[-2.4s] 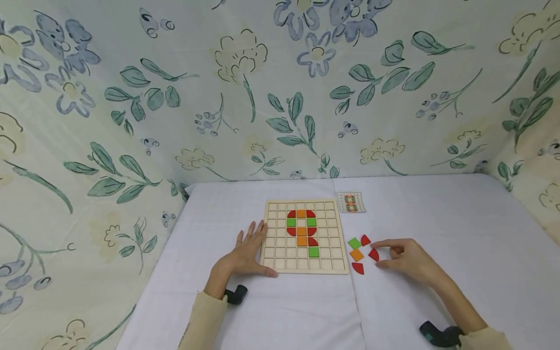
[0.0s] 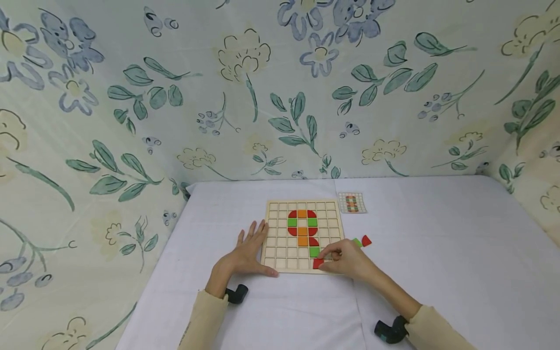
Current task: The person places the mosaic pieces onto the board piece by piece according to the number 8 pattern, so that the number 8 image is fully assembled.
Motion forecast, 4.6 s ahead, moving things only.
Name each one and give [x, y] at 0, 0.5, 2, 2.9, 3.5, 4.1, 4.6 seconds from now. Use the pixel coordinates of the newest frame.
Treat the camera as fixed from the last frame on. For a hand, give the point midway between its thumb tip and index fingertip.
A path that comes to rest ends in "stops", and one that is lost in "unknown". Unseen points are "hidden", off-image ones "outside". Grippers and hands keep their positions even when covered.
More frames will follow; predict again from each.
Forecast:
orange square mosaic piece: hidden hidden [359, 255] [359, 253] [318, 257] [304, 264] [304, 263]
right hand: [323, 266] [320, 266] [366, 256] [366, 255] [326, 260] [311, 268] [310, 266]

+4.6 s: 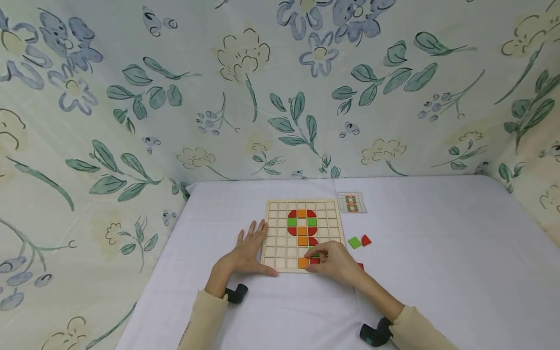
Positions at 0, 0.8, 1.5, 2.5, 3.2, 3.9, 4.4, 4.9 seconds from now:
red quarter-circle mosaic piece: [366, 240] [366, 240] [366, 245] [366, 245] [308, 242] [294, 241] stops
right hand: [310, 266] [367, 250] [372, 246] [373, 248] [312, 244] [298, 244] stops

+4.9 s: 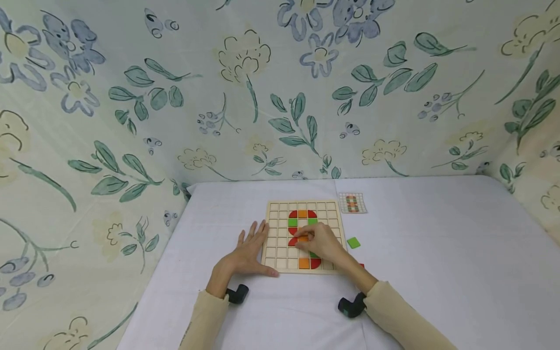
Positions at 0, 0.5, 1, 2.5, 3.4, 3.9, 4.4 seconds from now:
green square mosaic piece: [353, 243] [353, 243] [354, 243] [350, 244] [296, 253] stops
right hand: [299, 243] [313, 240] [361, 244] [358, 246] [302, 254] stops

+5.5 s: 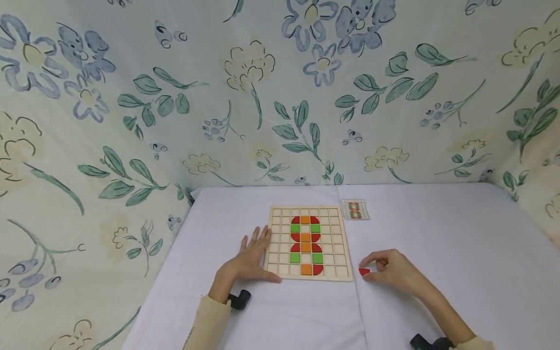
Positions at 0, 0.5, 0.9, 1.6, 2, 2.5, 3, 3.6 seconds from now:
red quarter-circle mosaic piece: [364, 271] [361, 271] [362, 271] [350, 262] [303, 267] [296, 268] stops
right hand: [369, 276] [370, 272] [372, 272] [358, 265] [312, 270] [304, 272] stops

